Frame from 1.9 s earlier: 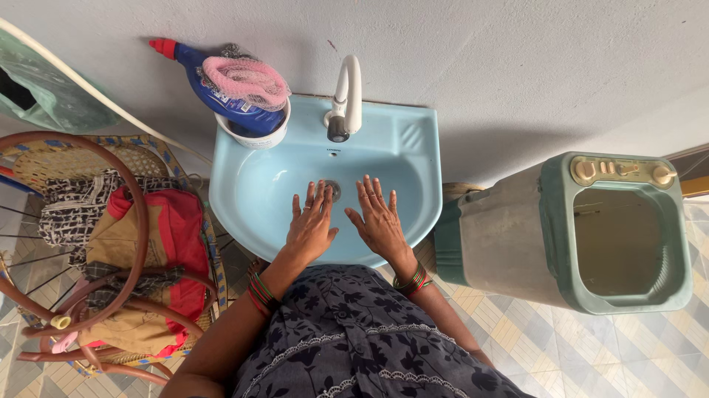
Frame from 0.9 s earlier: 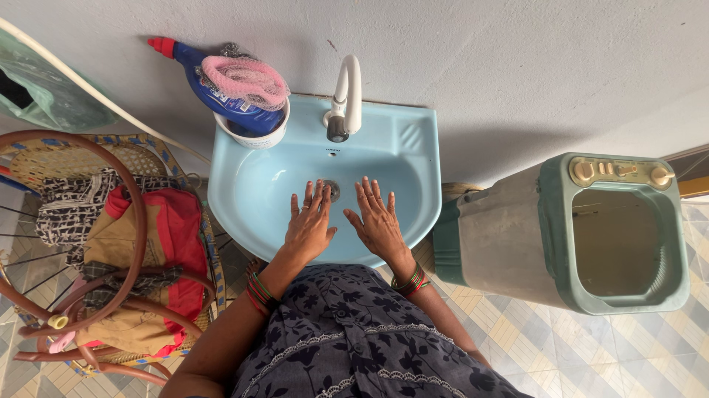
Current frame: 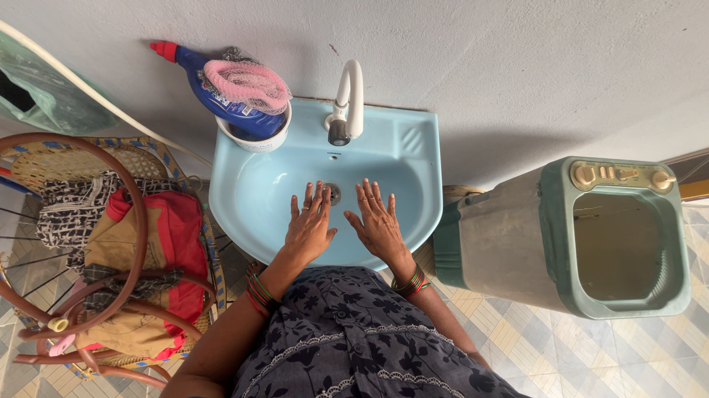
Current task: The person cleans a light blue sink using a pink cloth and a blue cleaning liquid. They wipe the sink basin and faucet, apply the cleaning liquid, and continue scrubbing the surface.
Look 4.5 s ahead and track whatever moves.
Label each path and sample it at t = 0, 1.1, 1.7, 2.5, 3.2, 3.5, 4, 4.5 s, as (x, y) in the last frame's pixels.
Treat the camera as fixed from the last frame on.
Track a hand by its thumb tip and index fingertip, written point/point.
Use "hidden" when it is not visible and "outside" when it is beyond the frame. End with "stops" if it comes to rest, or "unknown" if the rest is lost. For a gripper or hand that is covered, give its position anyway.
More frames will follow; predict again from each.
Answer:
pink mesh cloth with steel scourer: (246, 84) (246, 84) (246, 84) (246, 84) (246, 84) (246, 84) (275, 66) (348, 176)
dark tap knob: (338, 134) (357, 138) (359, 131) (359, 134) (357, 135) (352, 118) stops
left hand: (336, 232)/(326, 189) (312, 211)/(312, 180) (350, 175)/(356, 177) (389, 137)/(388, 139) (345, 152)/(346, 149) (299, 144)/(303, 140) (262, 140)/(249, 131) (252, 148)/(241, 143)
right hand: (347, 214)/(359, 187) (362, 130)/(351, 136) (379, 141)/(372, 156) (393, 134)/(393, 123) (370, 138)/(351, 142) (324, 152)/(329, 147) (271, 83)/(281, 56) (352, 176)/(352, 159)

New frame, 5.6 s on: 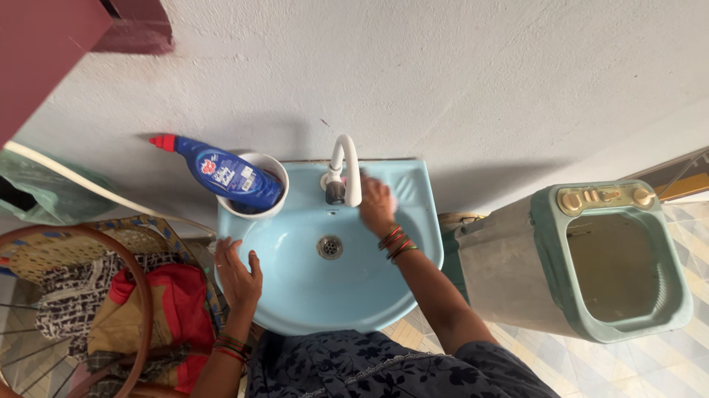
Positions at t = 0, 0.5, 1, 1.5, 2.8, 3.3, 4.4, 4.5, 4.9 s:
pink mesh cloth with steel scourer: (374, 190) (379, 184) (376, 188) (372, 179) (338, 231) (323, 195) (271, 202) (288, 229) (410, 176)
blue cleaner bottle with red cap: (223, 174) (223, 174) (223, 174) (223, 174) (228, 169) (236, 166) (156, 175) (165, 175) (228, 163)
white plastic tub: (254, 187) (254, 187) (254, 187) (254, 187) (259, 184) (264, 178) (198, 181) (206, 181) (262, 176)
left hand: (252, 251)/(238, 240) (252, 255)/(237, 243) (259, 257)/(238, 243) (260, 259)/(243, 247) (240, 181)/(232, 183) (267, 182)/(248, 179) (199, 191)/(172, 188) (206, 190)/(180, 186) (258, 177)/(235, 172)
right hand: (370, 199)/(363, 181) (383, 199)/(371, 177) (381, 202)/(368, 184) (373, 189)/(363, 166) (347, 239)/(334, 218) (320, 205)/(317, 180) (281, 214)/(259, 207) (292, 226)/(274, 225) (406, 187)/(405, 173)

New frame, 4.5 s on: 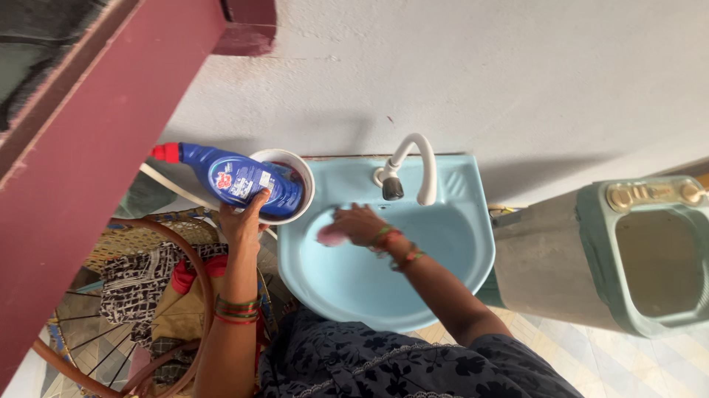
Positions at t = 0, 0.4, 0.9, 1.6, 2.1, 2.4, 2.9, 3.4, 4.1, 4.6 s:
pink mesh cloth with steel scourer: (335, 232) (457, 184) (456, 172) (441, 174) (471, 212) (424, 170) (430, 185) (360, 214) (433, 264) (383, 274)
blue cleaner bottle with red cap: (238, 181) (294, 170) stops
white plastic tub: (276, 188) (323, 184) stops
left hand: (265, 193)/(238, 187) (311, 181)/(287, 174) (287, 193)/(268, 201) (304, 230)/(305, 221) (290, 229)/(291, 220) (280, 231)/(271, 220) (292, 232)/(271, 221) (303, 228)/(278, 222) (275, 228)/(270, 221) (285, 243)/(271, 236)
right hand: (340, 229)/(322, 228) (452, 195)/(452, 181) (454, 190)/(451, 169) (446, 192)/(437, 169) (463, 232)/(466, 205) (427, 186)/(422, 165) (419, 203)/(422, 181) (379, 194)/(369, 199) (423, 277)/(426, 260) (381, 283)/(382, 275)

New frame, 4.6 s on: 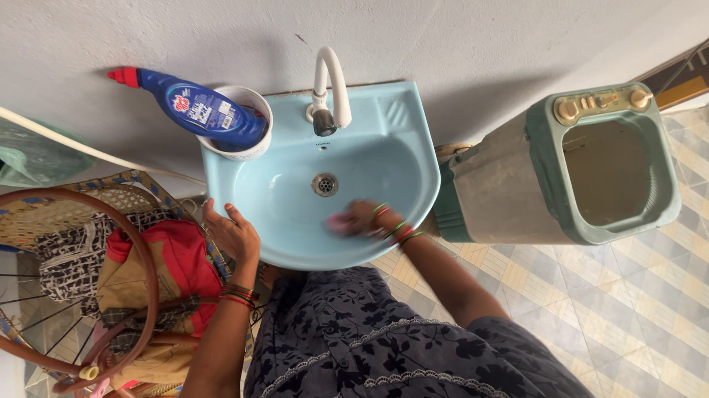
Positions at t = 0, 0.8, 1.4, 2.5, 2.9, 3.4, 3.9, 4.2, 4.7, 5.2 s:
pink mesh cloth with steel scourer: (342, 223) (300, 174) (355, 207) (388, 91) (389, 90) (381, 92) (372, 109) (376, 105) (375, 94) (362, 111)
left hand: (227, 204)/(212, 201) (236, 204)/(218, 200) (245, 203)/(225, 192) (242, 204)/(224, 195) (243, 204)/(225, 195) (243, 205)/(226, 196) (251, 208)/(230, 197) (271, 213)/(257, 197) (290, 221)/(280, 204) (260, 218)/(250, 205)
right hand: (341, 232)/(342, 224) (311, 191)/(298, 175) (354, 224)/(353, 214) (379, 121)/(390, 92) (385, 123)/(384, 100) (378, 122)/(377, 99) (373, 134)/(369, 111) (376, 126)/(373, 103) (377, 127)/(378, 104) (359, 137)/(356, 119)

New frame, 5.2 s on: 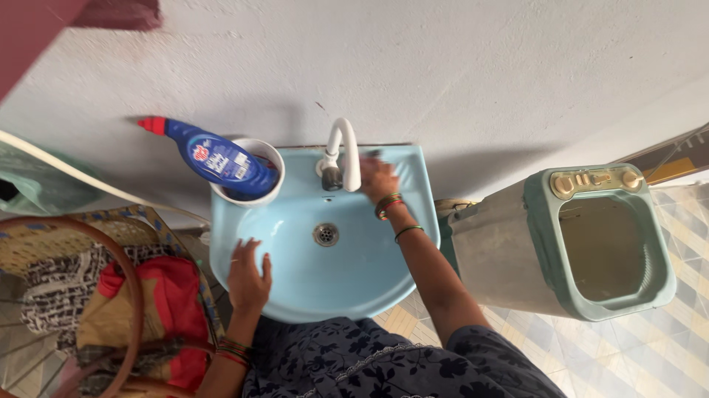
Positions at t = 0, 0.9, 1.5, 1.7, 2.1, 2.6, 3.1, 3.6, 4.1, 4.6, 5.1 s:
pink mesh cloth with steel scourer: (371, 168) (413, 156) (384, 244) (384, 244) (384, 244) (384, 244) (384, 244) (384, 244) (364, 245) (343, 213) (387, 148)
dark tap knob: (331, 179) (331, 179) (331, 179) (325, 176) (323, 179) (325, 177) (325, 177) (325, 178) (315, 177) stops
left hand: (265, 254)/(257, 242) (282, 270)/(273, 260) (287, 267)/(281, 258) (289, 266)/(284, 256) (322, 217)/(326, 217) (343, 167)/(358, 159) (346, 168)/(346, 165) (325, 181)/(332, 180) (319, 190)/(329, 185) (294, 213)/(301, 206) (289, 228)/(294, 221)
right hand: (364, 179)/(362, 162) (386, 164)/(390, 141) (338, 188)/(334, 185) (315, 170)/(319, 179) (323, 168)/(324, 181) (323, 185)/(342, 157) (337, 179)/(350, 156) (322, 180)/(332, 166) (333, 190)/(324, 194) (338, 222)/(326, 209) (377, 161)/(385, 135)

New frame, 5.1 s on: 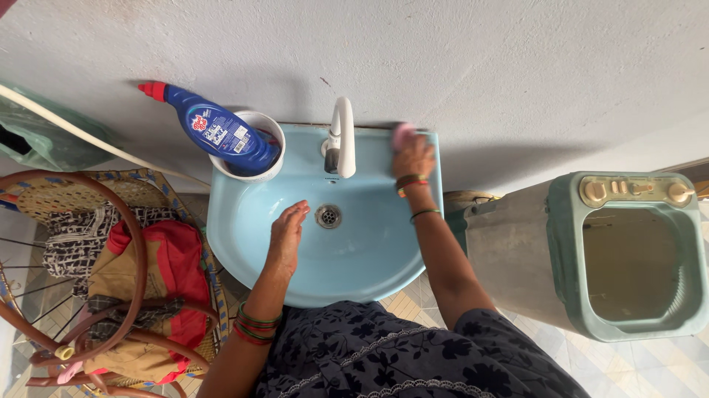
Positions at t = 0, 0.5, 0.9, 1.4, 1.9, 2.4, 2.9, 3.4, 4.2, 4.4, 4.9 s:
pink mesh cloth with steel scourer: (405, 138) (368, 144) (414, 134) (380, 145) (315, 222) (250, 151) (232, 170) (320, 234) (338, 224) stops
blue cleaner bottle with red cap: (214, 129) (214, 129) (214, 129) (214, 129) (210, 135) (116, 147) (132, 141) (197, 138) (202, 132) stops
white plastic tub: (248, 146) (248, 146) (248, 146) (248, 146) (246, 155) (156, 175) (164, 172) (222, 167) (238, 149) stops
left hand: (300, 210)/(306, 203) (311, 210)/(318, 204) (308, 208)/(314, 203) (251, 175)/(241, 180) (236, 179)/(221, 158) (135, 210)/(130, 180) (145, 203)/(137, 171) (199, 191)/(199, 164) (216, 197)/(198, 192) (228, 205)/(214, 201) (230, 217)/(223, 210)
right hand: (399, 156)/(410, 130) (367, 160)/(370, 139) (410, 144)/(412, 128) (376, 159)/(375, 138) (331, 229)/(320, 210) (274, 170)/(257, 145) (240, 187)/(226, 174) (326, 244)/(323, 233) (392, 234)/(405, 218) (410, 237)/(437, 237) (411, 237)/(432, 238)

